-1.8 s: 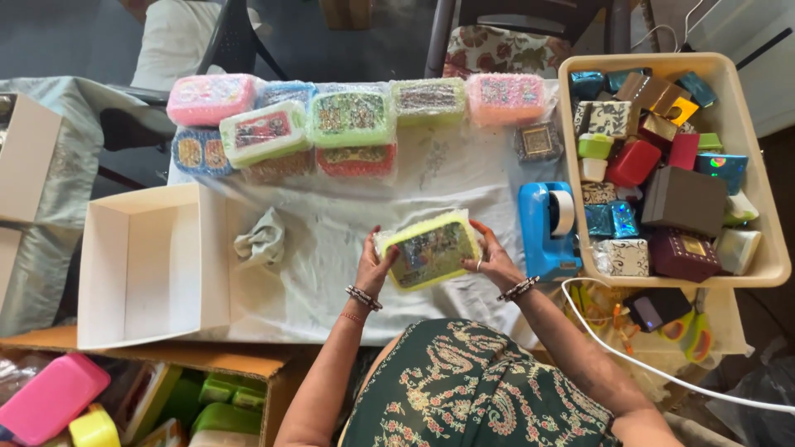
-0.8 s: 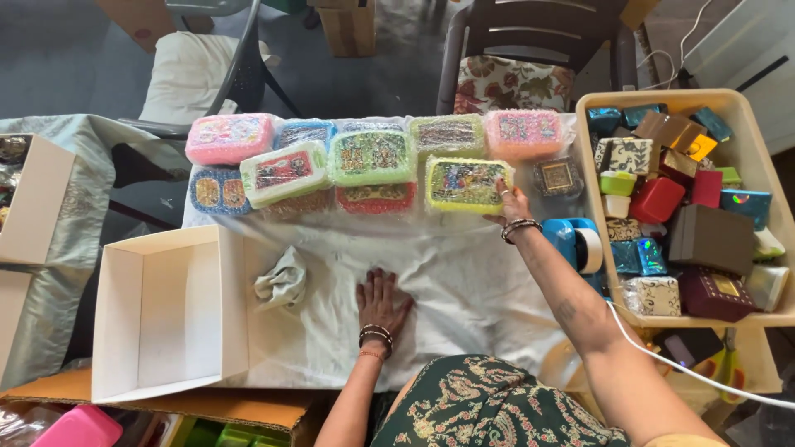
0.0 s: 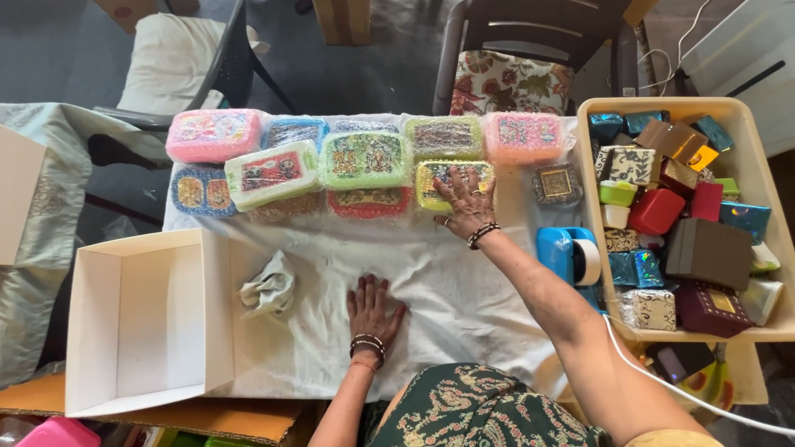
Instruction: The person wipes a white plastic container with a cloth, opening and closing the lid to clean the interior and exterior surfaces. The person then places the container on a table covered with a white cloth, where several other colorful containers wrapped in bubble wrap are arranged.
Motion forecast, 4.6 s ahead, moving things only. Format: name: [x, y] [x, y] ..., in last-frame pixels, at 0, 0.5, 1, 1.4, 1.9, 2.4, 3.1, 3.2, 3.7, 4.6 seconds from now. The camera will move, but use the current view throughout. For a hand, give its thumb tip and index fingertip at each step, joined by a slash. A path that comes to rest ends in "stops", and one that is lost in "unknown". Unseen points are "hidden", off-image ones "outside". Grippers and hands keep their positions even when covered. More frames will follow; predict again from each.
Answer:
left hand: [404, 307]/[384, 280] [405, 306]/[385, 279] [403, 305]/[384, 278] [400, 306]/[380, 278] [393, 318]/[380, 288] [400, 355]/[391, 322] [308, 326]/[275, 311] [303, 331]/[271, 316] stops
right hand: [435, 222]/[437, 181] [440, 222]/[435, 180] [434, 255]/[438, 210] [474, 354]/[473, 318] [471, 349]/[471, 311] [479, 361]/[478, 327] [483, 378]/[486, 345] [481, 376]/[485, 344] [471, 355]/[492, 330] [460, 384]/[469, 353]

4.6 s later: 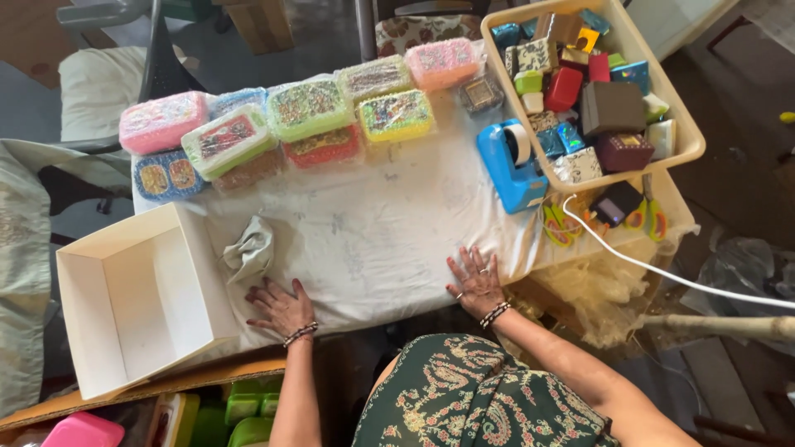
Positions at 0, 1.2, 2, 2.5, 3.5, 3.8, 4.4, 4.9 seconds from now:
white plastic container with cartoon lid: outside outside outside [244, 444] [353, 210] [353, 210] [357, 217] [408, 218]
small pale wiping cloth: [248, 251] [248, 251] [248, 251] [248, 251] [252, 240] [260, 238] [445, 226] [398, 216]
left hand: [296, 279]/[261, 277] [359, 287]/[334, 275] [214, 438]/outside [233, 419]/[191, 440] [272, 247]/[233, 239] [270, 251]/[260, 248] [400, 256]/[380, 208] [414, 261]/[379, 218]
right hand: [448, 285]/[449, 256] [439, 249]/[433, 220] [446, 242]/[441, 218] [448, 245]/[443, 222] [449, 255]/[446, 233] [446, 256]/[444, 233] [450, 222]/[446, 217] [409, 227]/[402, 215]

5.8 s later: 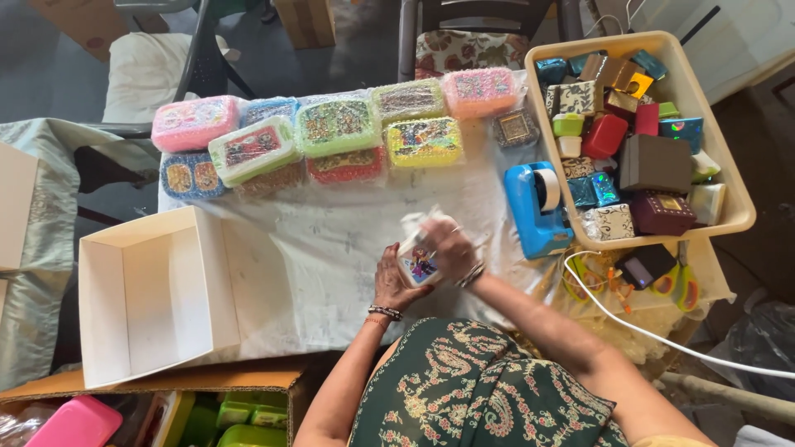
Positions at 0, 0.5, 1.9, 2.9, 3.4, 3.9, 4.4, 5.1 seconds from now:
white plastic container with cartoon lid: [426, 256] [426, 259] [453, 264] [455, 261] [444, 259] [448, 263] [441, 256] [450, 261]
small pale wiping cloth: [422, 225] [431, 221] [459, 230] [465, 229] [426, 253] [443, 227] [436, 247] [476, 219]
left hand: [431, 289]/[393, 243] [432, 290]/[397, 245] [449, 289]/[434, 255] [454, 285]/[440, 249] [455, 279]/[434, 256] [455, 285]/[430, 238] [455, 269]/[426, 240] [452, 271]/[420, 240]
right hand: [433, 238]/[425, 222] [432, 246]/[429, 224] [473, 228]/[469, 227] [478, 230]/[465, 231] [430, 253]/[434, 243] [454, 230]/[448, 226] [451, 241]/[454, 233] [482, 227]/[483, 220]

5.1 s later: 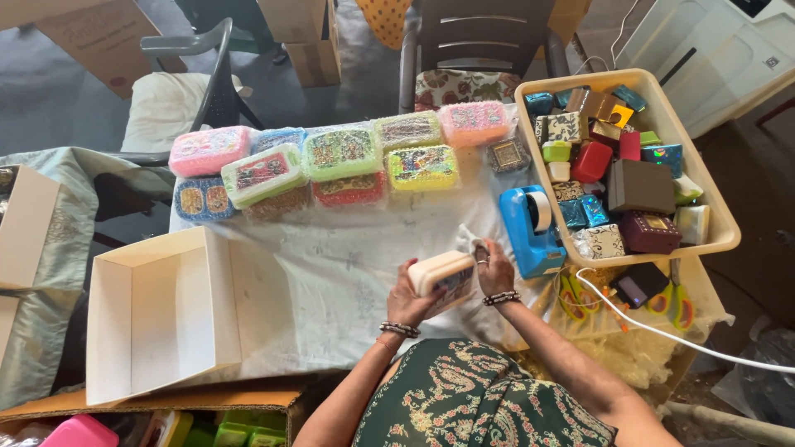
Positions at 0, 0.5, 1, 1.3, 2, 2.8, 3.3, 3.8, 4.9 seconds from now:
white plastic container with cartoon lid: [443, 281] [442, 292] [444, 289] [445, 264] [441, 268] [441, 277] [434, 275] [435, 275] [443, 275]
small pale wiping cloth: [471, 242] [418, 292] [471, 249] [412, 268] [441, 248] [461, 239] [422, 262] [435, 237] [451, 249]
left hand: [447, 292]/[417, 262] [421, 296]/[413, 288] [434, 295]/[416, 282] [434, 290]/[424, 281] [439, 299]/[415, 273] [434, 306]/[413, 279] [453, 295]/[427, 269] [443, 302]/[421, 266] [448, 296]/[426, 266]
right hand: [476, 250]/[478, 243] [431, 304]/[416, 283] [471, 253]/[473, 253] [419, 282]/[411, 266] [447, 263]/[445, 246] [473, 239]/[460, 238] [429, 264]/[429, 253] [448, 238]/[436, 237] [454, 260]/[447, 249]

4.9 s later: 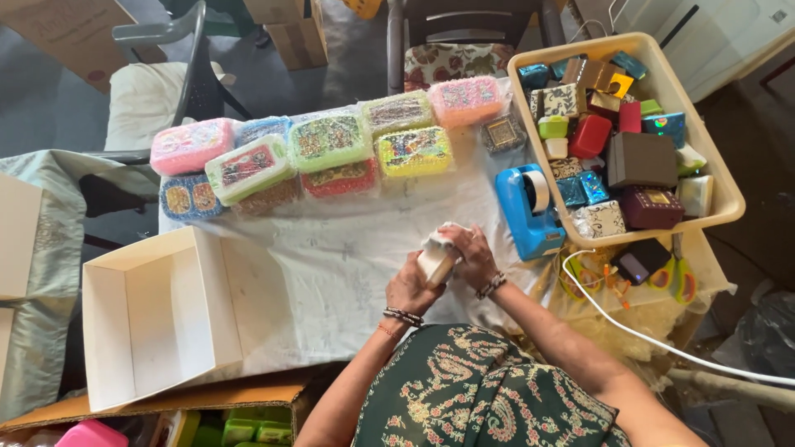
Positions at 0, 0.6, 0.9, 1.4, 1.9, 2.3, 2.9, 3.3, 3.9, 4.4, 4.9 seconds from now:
white plastic container with cartoon lid: [437, 262] [433, 266] [438, 260] [429, 266] [429, 266] [426, 266] [430, 265] [426, 246] [430, 250] [427, 252] [419, 253]
small pale wiping cloth: [445, 235] [441, 240] [455, 221] [406, 278] [452, 228] [406, 266] [455, 230] [433, 225] [428, 226] [420, 240] [437, 227]
left hand: [443, 283]/[420, 254] [432, 285]/[414, 261] [431, 287]/[414, 259] [410, 280]/[403, 264] [415, 278]/[405, 263] [413, 279]/[404, 262] [417, 281]/[404, 259] [441, 266]/[417, 245] [446, 264]/[420, 234] [439, 267]/[419, 247] [429, 273]/[404, 244]
right hand: [447, 246]/[441, 235] [438, 252]/[434, 246] [466, 219]/[460, 219] [414, 289]/[404, 266] [452, 229]/[453, 221] [415, 266]/[406, 249] [457, 227]/[459, 227] [439, 225]/[442, 212] [427, 231]/[429, 221] [431, 228]/[429, 219] [446, 221]/[437, 221]

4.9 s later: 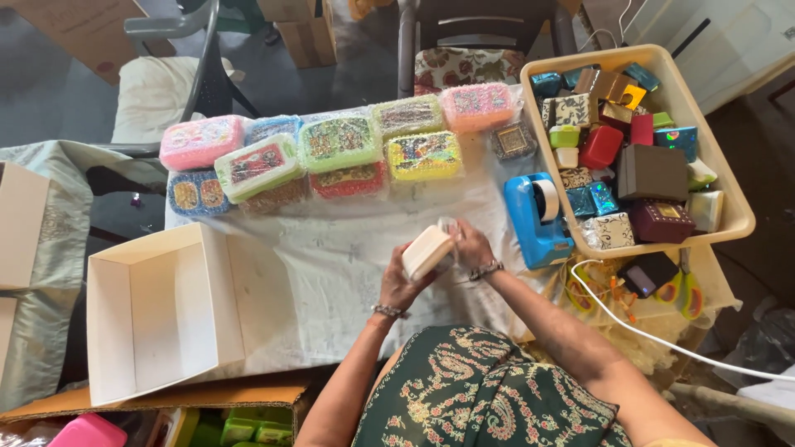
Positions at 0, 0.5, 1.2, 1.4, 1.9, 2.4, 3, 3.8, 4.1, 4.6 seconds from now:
white plastic container with cartoon lid: [427, 252] [379, 247] [432, 264] [410, 243] [416, 242] [397, 236] [422, 238] [424, 256] [423, 258] [417, 257]
small pale wiping cloth: [446, 227] [483, 238] [470, 237] [479, 261] [446, 281] [450, 260] [476, 255] [476, 255] [476, 255] hidden
left hand: [437, 273]/[412, 243] [364, 264]/[368, 262] [410, 272]/[408, 275] [394, 257]/[405, 262] [411, 264]/[410, 257] [388, 258]/[388, 251] [436, 292]/[396, 244] [451, 289]/[393, 239] [448, 286]/[391, 239] [417, 270]/[383, 242]
right hand: [455, 221]/[446, 221] [487, 229]/[480, 230] [471, 239]/[472, 230] [478, 247]/[481, 251] [438, 253]/[437, 259] [442, 261]/[453, 246] [456, 244]/[444, 251] [462, 263]/[449, 276] [458, 260]/[448, 275] [442, 265]/[455, 246]

